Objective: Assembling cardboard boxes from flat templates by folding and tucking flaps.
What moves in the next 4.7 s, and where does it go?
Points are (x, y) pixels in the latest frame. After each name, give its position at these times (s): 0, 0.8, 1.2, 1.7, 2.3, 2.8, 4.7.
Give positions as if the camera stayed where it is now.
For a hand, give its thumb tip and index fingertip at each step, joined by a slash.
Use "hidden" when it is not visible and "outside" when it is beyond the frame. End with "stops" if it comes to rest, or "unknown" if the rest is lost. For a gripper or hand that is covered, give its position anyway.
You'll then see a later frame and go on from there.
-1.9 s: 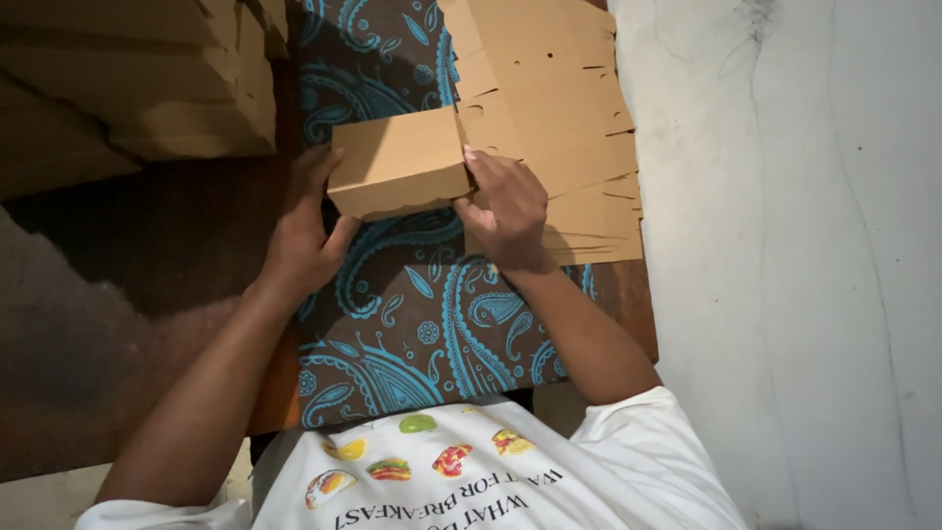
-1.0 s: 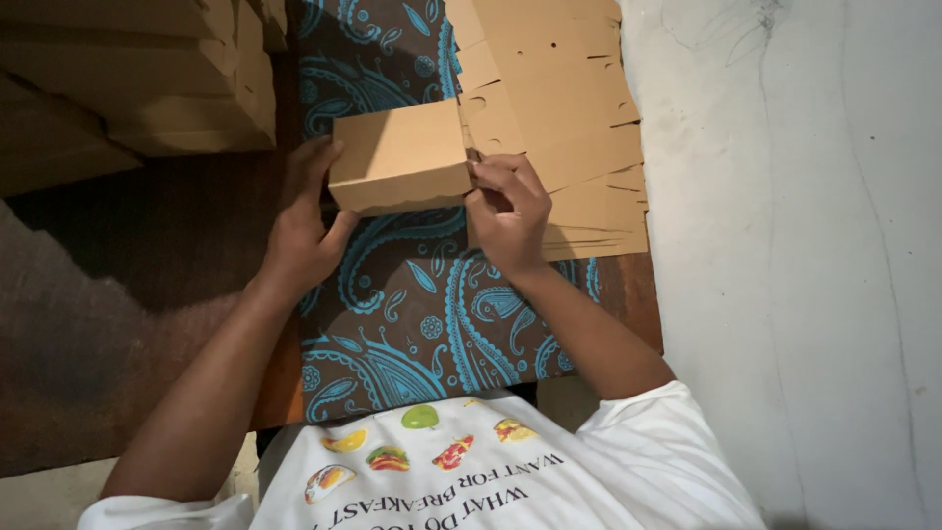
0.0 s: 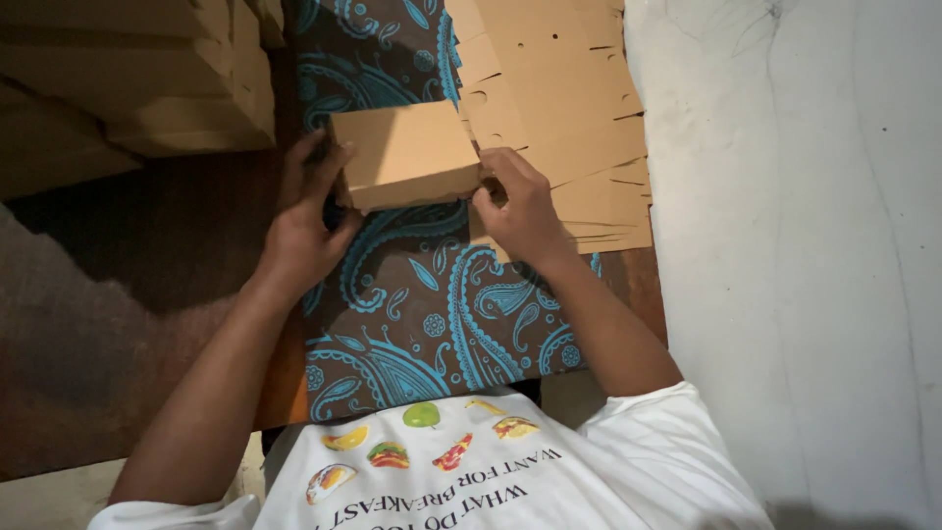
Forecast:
small brown cardboard box: (406, 153) (392, 159) (386, 158) (388, 157) (395, 147) (390, 158) hidden
left hand: (358, 207)/(348, 146) (365, 216)/(337, 147) (343, 204)/(337, 152) (363, 227)/(344, 155) (357, 210)/(338, 152) (355, 211)/(349, 173) (367, 215)/(380, 194)
right hand: (484, 186)/(478, 174) (469, 199)/(456, 155) (453, 207)/(442, 165) (463, 204)/(444, 164) (462, 199)/(461, 160) (448, 202)/(459, 154) (512, 65)/(516, 20)

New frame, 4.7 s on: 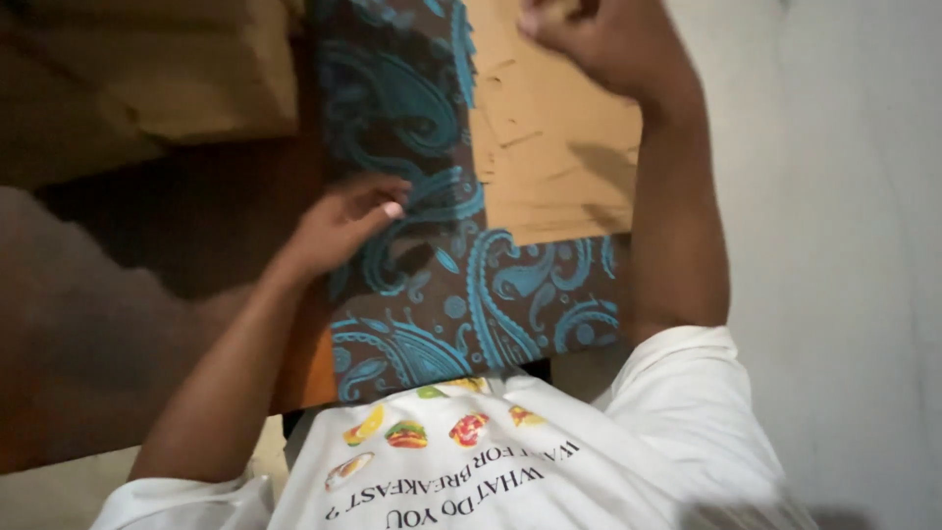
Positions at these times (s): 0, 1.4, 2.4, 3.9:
die-cut cardboard box template: (552, 74) (552, 74) (572, 52) (472, 228)
left hand: (394, 211)/(405, 191) (396, 212)/(408, 191) (397, 213)/(410, 191) (365, 182)/(376, 155)
right hand: (536, 67)/(541, 25) (500, 176)/(526, 109) (514, 140)/(517, 137) (576, 251)/(562, 250)

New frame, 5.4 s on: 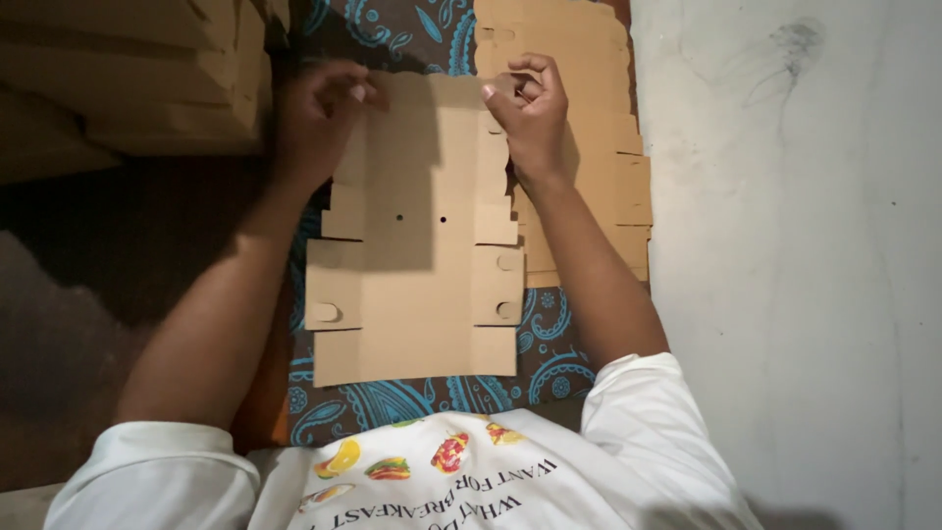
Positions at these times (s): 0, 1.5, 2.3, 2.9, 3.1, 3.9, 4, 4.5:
left hand: (362, 90)/(365, 74) (369, 97)/(367, 79) (336, 77)/(349, 54) (380, 102)/(378, 92) (381, 102)/(383, 85) (374, 114)/(395, 89) (372, 112)/(390, 90) (379, 108)/(390, 95)
right hand: (488, 90)/(512, 72) (485, 102)/(478, 88) (463, 113)/(459, 93) (465, 109)/(469, 84) (465, 108)/(461, 93) (474, 103)/(468, 102) (469, 109)/(459, 105) (464, 121)/(454, 87)

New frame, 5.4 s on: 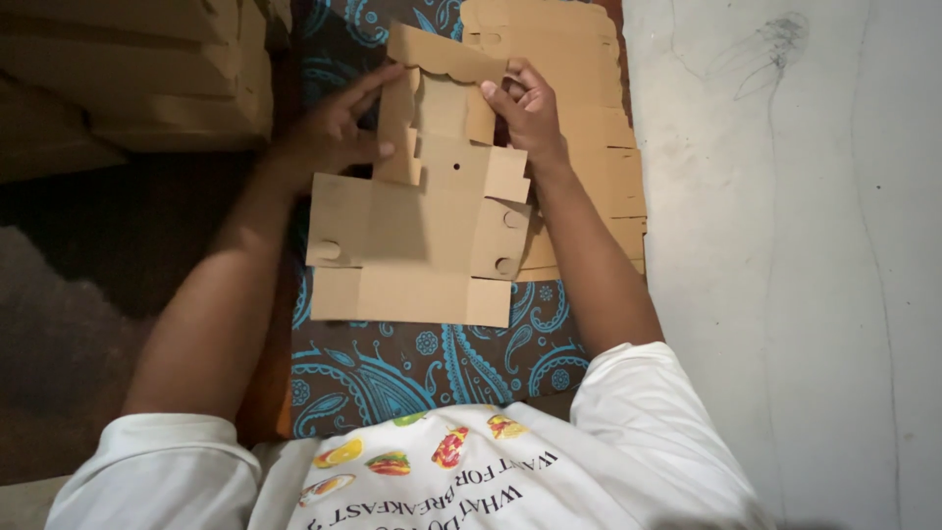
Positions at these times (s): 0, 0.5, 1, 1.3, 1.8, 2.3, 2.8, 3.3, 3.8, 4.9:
die-cut cardboard box template: (431, 193) (428, 166) (425, 171) (415, 185) (411, 214) (412, 233) (414, 230) (411, 232) (408, 237) (411, 244)
left hand: (390, 148)/(398, 71) (384, 132)/(377, 56) (385, 131)/(391, 79) (364, 97)/(367, 83) (366, 96)/(371, 83) (375, 108)/(361, 107) (360, 115)/(361, 118) (392, 201)/(387, 142) (458, 256)/(448, 180) (452, 278)/(441, 201)
right hand: (483, 85)/(493, 64) (495, 131)/(473, 56) (456, 132)/(453, 72) (458, 116)/(449, 95) (469, 110)/(475, 73) (458, 120)/(459, 105) (462, 136)/(441, 129) (439, 206)/(427, 132) (442, 197)/(428, 107) (436, 113)/(432, 112)

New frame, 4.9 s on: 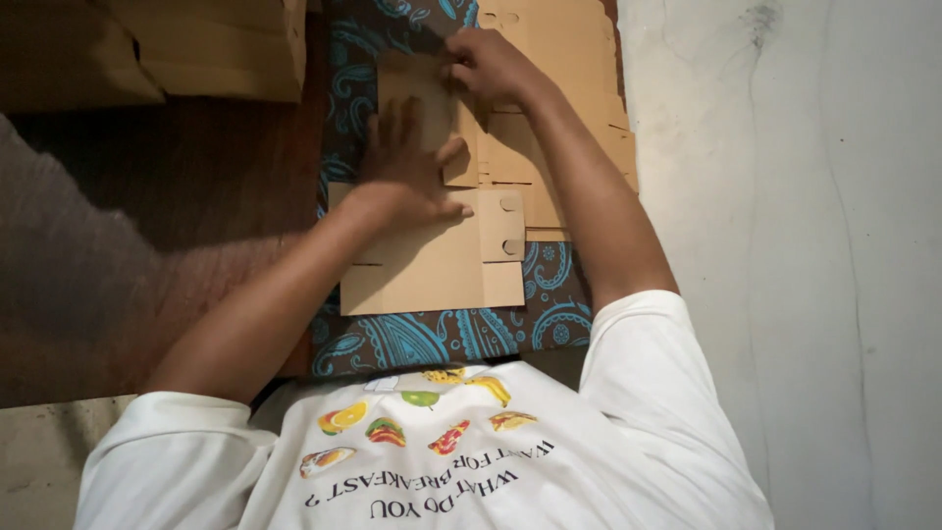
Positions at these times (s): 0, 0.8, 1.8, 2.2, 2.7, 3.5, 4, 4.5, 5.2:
left hand: (473, 214)/(463, 146) (470, 212)/(474, 152) (400, 181)/(399, 181) (361, 163)/(348, 132) (404, 181)/(408, 173) (411, 191)/(420, 178) (404, 198)/(405, 166) (395, 203)/(376, 188) (378, 195)/(386, 120)
right hand: (456, 72)/(452, 71) (456, 83)/(448, 77) (451, 194)/(448, 186) (478, 166)/(460, 153) (482, 162)/(464, 151) (476, 168)/(457, 157) (506, 189)/(502, 155) (499, 194)/(498, 155) (479, 194)/(488, 159)

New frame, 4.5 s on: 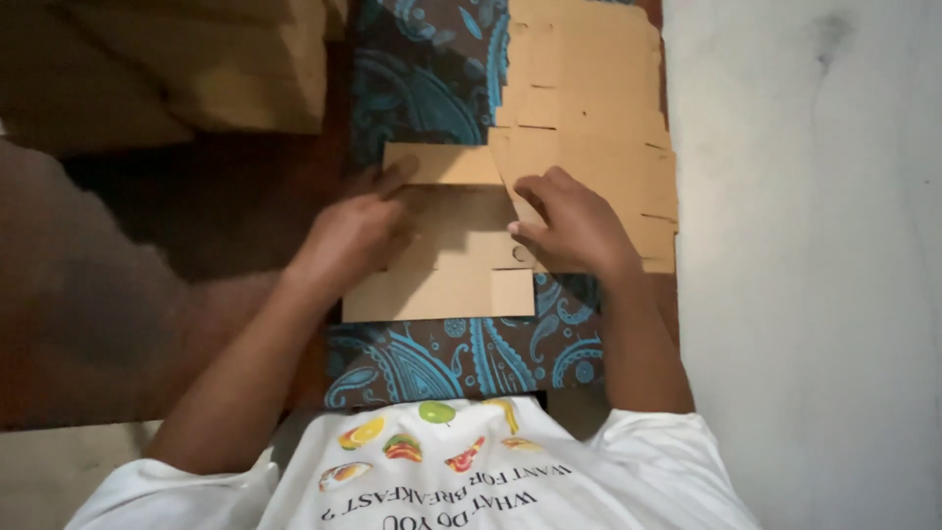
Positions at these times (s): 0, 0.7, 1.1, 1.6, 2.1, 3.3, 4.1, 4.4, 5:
left hand: (411, 241)/(393, 226) (391, 239)/(401, 162) (383, 240)/(398, 160) (395, 244)/(392, 218) (400, 248)/(414, 205) (369, 280)/(409, 226) (418, 282)/(424, 239) (414, 280)/(422, 249) (400, 280)/(421, 241)
right hand: (515, 237)/(517, 194) (494, 236)/(505, 198) (495, 227)/(495, 184) (471, 258)/(460, 232) (497, 287)/(488, 249) (531, 280)/(469, 268) (447, 311)/(429, 302) (441, 302)/(396, 293) (421, 342)/(375, 314)

